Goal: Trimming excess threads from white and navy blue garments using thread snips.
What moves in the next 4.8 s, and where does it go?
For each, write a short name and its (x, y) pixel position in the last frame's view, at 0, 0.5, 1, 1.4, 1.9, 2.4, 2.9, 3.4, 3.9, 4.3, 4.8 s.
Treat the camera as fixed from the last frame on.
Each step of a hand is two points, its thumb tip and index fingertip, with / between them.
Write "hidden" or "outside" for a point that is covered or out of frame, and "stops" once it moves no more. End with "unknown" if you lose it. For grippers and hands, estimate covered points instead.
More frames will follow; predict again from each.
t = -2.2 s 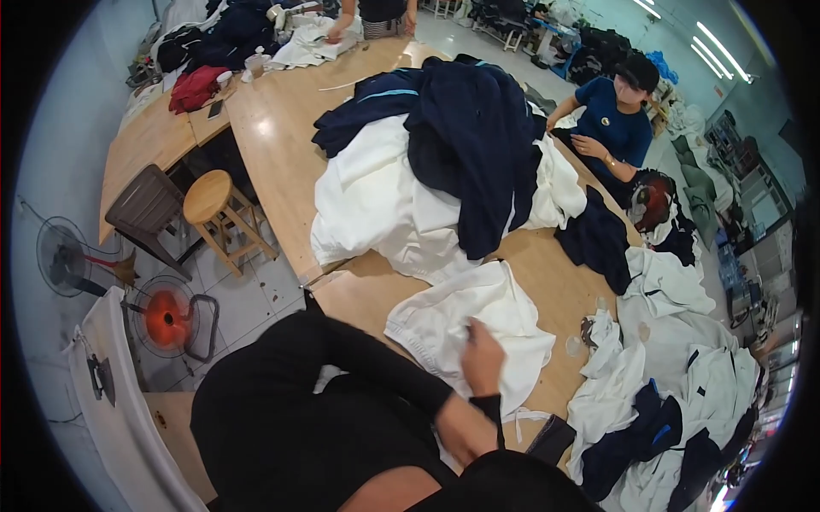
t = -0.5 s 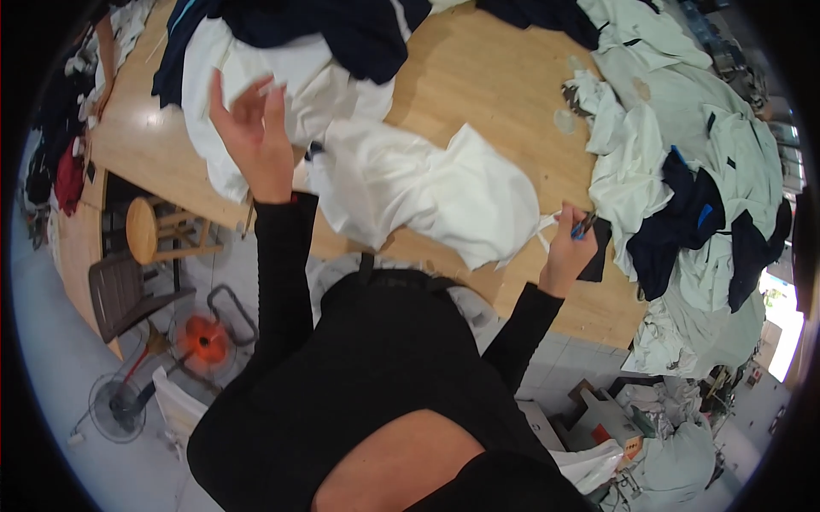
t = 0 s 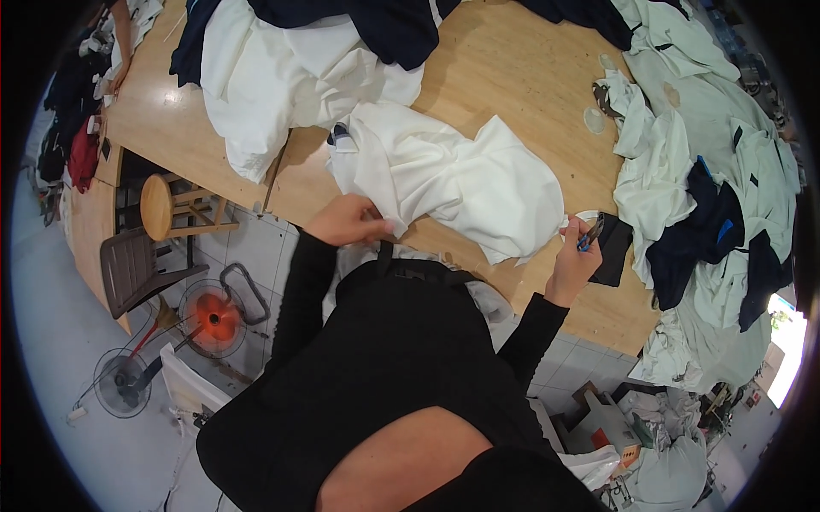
white shorts with navy trim: (446, 182) (441, 176) (446, 170) (487, 193) (471, 170) (466, 181) (454, 165) (454, 165) (444, 156) (424, 158) (437, 173)
blue-handled thread snips: (591, 234) (534, 212) (559, 187) (581, 252) (562, 201) (552, 187) (588, 208) (588, 228) (495, 269) (506, 223) (599, 234)
left hand: (391, 222)/(377, 230) (331, 146)/(332, 142) (372, 167)/(371, 144) (422, 200)/(437, 178) (420, 147)/(422, 125) (473, 180)/(458, 166) (374, 106)/(317, 54) (379, 137)/(381, 124) (412, 130)/(437, 132) (427, 184)/(426, 161) (366, 129)/(386, 129)
right hand: (573, 220)/(571, 218) (516, 195)/(513, 191) (527, 183)/(533, 175) (573, 250)/(575, 218) (519, 193)/(531, 163) (512, 184)/(523, 167) (559, 201)/(568, 186) (575, 211)/(575, 204) (465, 258)/(457, 244) (488, 212)/(492, 203) (588, 227)/(590, 214)

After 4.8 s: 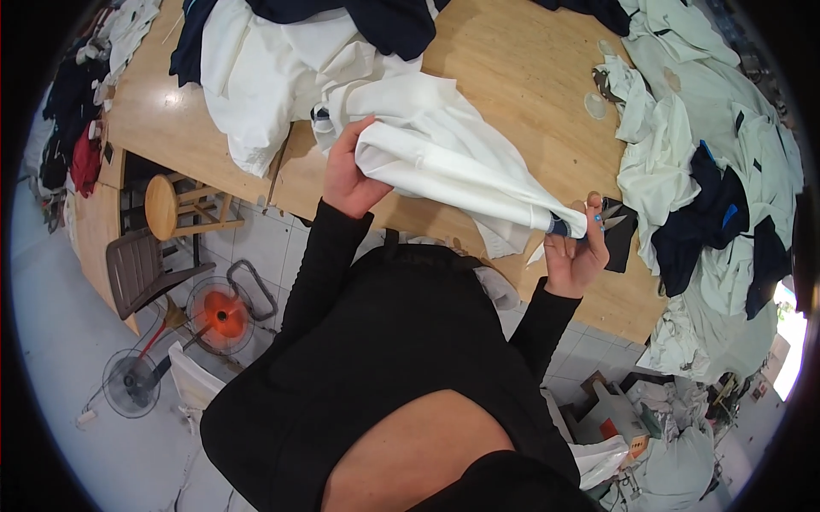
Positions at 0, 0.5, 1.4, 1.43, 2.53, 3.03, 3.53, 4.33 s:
white shorts with navy trim: (442, 160) (450, 162) (431, 144) (431, 143) (415, 144) (410, 143) (438, 160) (458, 136)
blue-handled thread snips: (605, 219) (600, 224) (590, 223) (590, 227) (586, 221) (561, 196) (526, 224) (587, 214)
left hand: (370, 117)/(389, 116) (350, 119)/(377, 110) (490, 193)/(507, 186) (486, 191)/(501, 184) (512, 221)/(541, 167) (525, 221)/(531, 186) (358, 110)/(359, 100) (428, 145)/(424, 122)
right hand: (594, 211)/(595, 199) (587, 211)/(591, 199) (569, 210)/(571, 207) (570, 211)/(571, 208) (559, 206)/(581, 192) (541, 188)/(552, 161) (521, 220)/(530, 219) (569, 204)/(567, 204)

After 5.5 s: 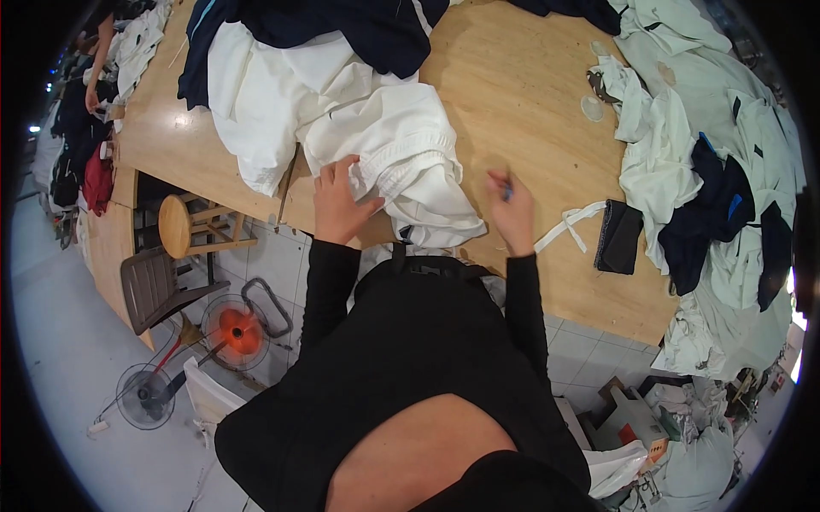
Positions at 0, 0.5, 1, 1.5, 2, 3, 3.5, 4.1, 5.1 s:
white shorts with navy trim: (397, 160) (410, 166) (462, 151) (454, 182) (452, 191) (463, 191) (488, 194) (463, 174) (466, 159)
blue-handled thread snips: (506, 189) (544, 158) (596, 181) (583, 196) (627, 225) (633, 216) (610, 227) (556, 217) (646, 268)
left hand: (374, 185)/(357, 159) (390, 142)/(390, 111) (378, 131)/(378, 106) (357, 140)/(383, 139) (308, 133)/(324, 137) (307, 126)/(341, 126) (324, 124)/(410, 114) (297, 133)/(376, 96) (308, 151)/(345, 118)
right hand: (491, 181)/(492, 176) (514, 153)/(518, 142) (573, 155)/(576, 138) (575, 191)/(568, 180) (617, 219)/(608, 223) (624, 212)/(607, 195) (610, 210)/(594, 198) (552, 202)/(529, 181) (623, 227)/(638, 229)

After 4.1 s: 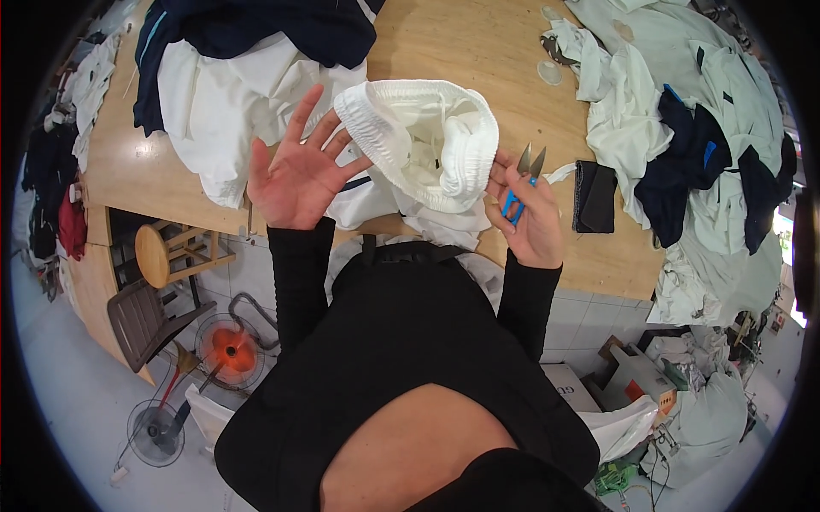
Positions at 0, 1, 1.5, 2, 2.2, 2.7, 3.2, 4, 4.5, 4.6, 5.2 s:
white shorts with navy trim: (420, 154) (422, 138) (425, 147) (431, 158) (430, 156) (456, 140) (511, 109) (726, 142) stops
blue-handled thread snips: (523, 183) (625, 221) (632, 236) (620, 222) (612, 211) (409, 189) (450, 178) (488, 169) (458, 164) (459, 165) (495, 177)
navy shorts with white stripe: (340, 32) (340, 32) (340, 32) (340, 32) (340, 32) (340, 32) (340, 32) (340, 32) (307, 12) (310, 11) (409, 96)
left hand: (246, 140)/(321, 90) (262, 157)/(294, 118) (252, 173)/(289, 124) (285, 155)/(328, 121) (296, 147)/(335, 118) (376, 206)/(398, 148) (258, 156)/(251, 121) (408, 112)/(414, 84) (294, 17)/(270, 28) (292, 4)/(274, 22) (387, 161)/(382, 163)
right hand: (516, 168)/(490, 150) (594, 183)/(610, 183) (601, 208)/(616, 212) (590, 201)/(604, 194) (582, 192)/(597, 184) (408, 188)/(405, 136) (680, 101)/(677, 70) (480, 156)/(471, 162) (445, 160)/(441, 162) (446, 162)/(442, 164) (508, 160)/(492, 152)

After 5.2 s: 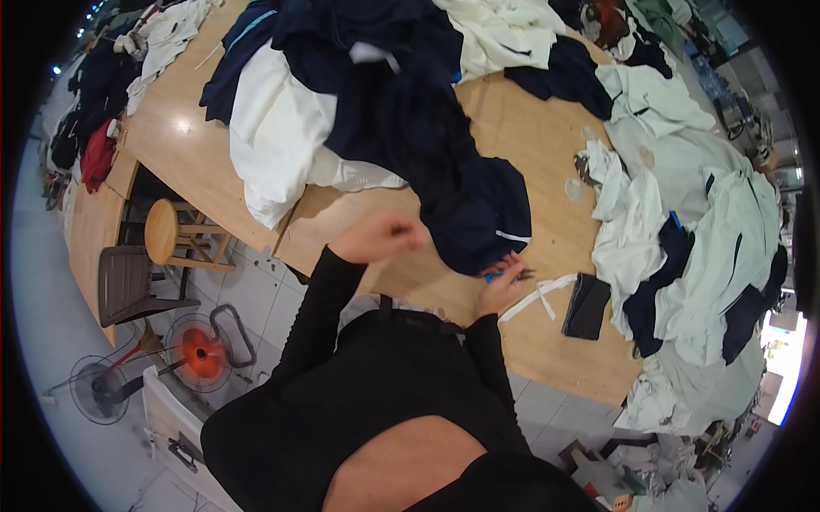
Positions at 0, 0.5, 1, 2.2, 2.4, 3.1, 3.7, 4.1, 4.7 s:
blue-handled thread snips: (507, 275) (522, 277) (519, 276) (535, 288) (538, 305) (558, 308) (536, 301) (484, 279) (487, 275)
navy shorts with white stripe: (455, 186) (459, 194) (456, 205) (476, 212) (474, 212) stops
left hand: (426, 239)/(420, 239) (452, 206)/(447, 194) (401, 206)/(399, 204) (458, 232)/(471, 187) (465, 258)/(480, 211) (463, 272)/(469, 236) (461, 262)/(458, 252) (458, 270)/(455, 261) (456, 272)/(455, 266)
right hand: (522, 263)/(510, 253) (517, 261)/(515, 257) (514, 262)/(512, 258) (530, 271)/(530, 259) (511, 277)/(530, 254) (543, 285)/(542, 291) (509, 297)/(511, 292) (474, 280)/(494, 271) (479, 276)/(498, 271)

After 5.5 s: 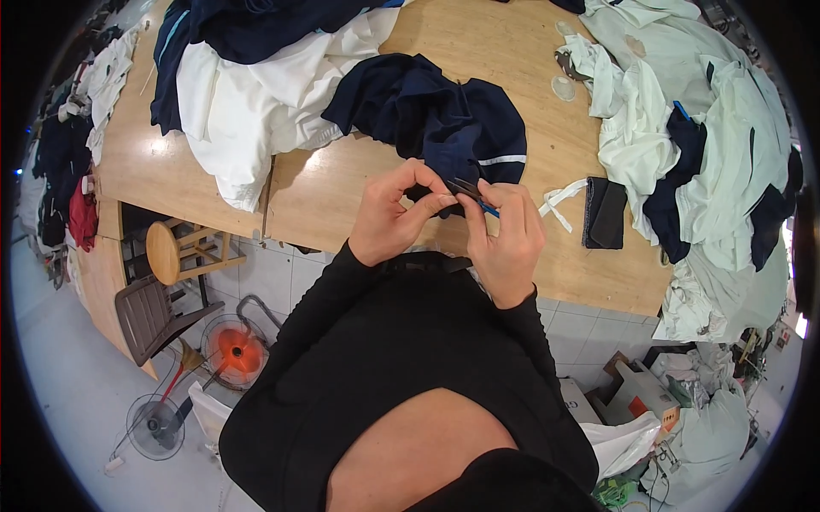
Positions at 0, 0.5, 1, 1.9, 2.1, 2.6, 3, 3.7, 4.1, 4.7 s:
blue-handled thread snips: (475, 196) (479, 192) (502, 217) (492, 209) (496, 210) (565, 185) (571, 181) (486, 169) stops
navy shorts with white stripe: (433, 125) (435, 124) (435, 124) (428, 107) (423, 120) (421, 124) (426, 125) (436, 122) stops
left hand: (445, 198)/(439, 192) (449, 203)/(443, 198) (445, 191)/(439, 191) (451, 204)/(444, 199) (463, 203)/(453, 199) (462, 195)/(450, 194) (455, 180)/(454, 143) (448, 170)/(456, 146) (447, 166)/(454, 147) (446, 163)/(454, 146)
right hand: (466, 196)/(484, 188) (471, 193)/(491, 185) (459, 210)/(477, 172) (458, 201)/(470, 189) (471, 196)/(476, 198) (550, 163)/(548, 173) (557, 163)/(565, 153) (478, 156)/(477, 149) stops

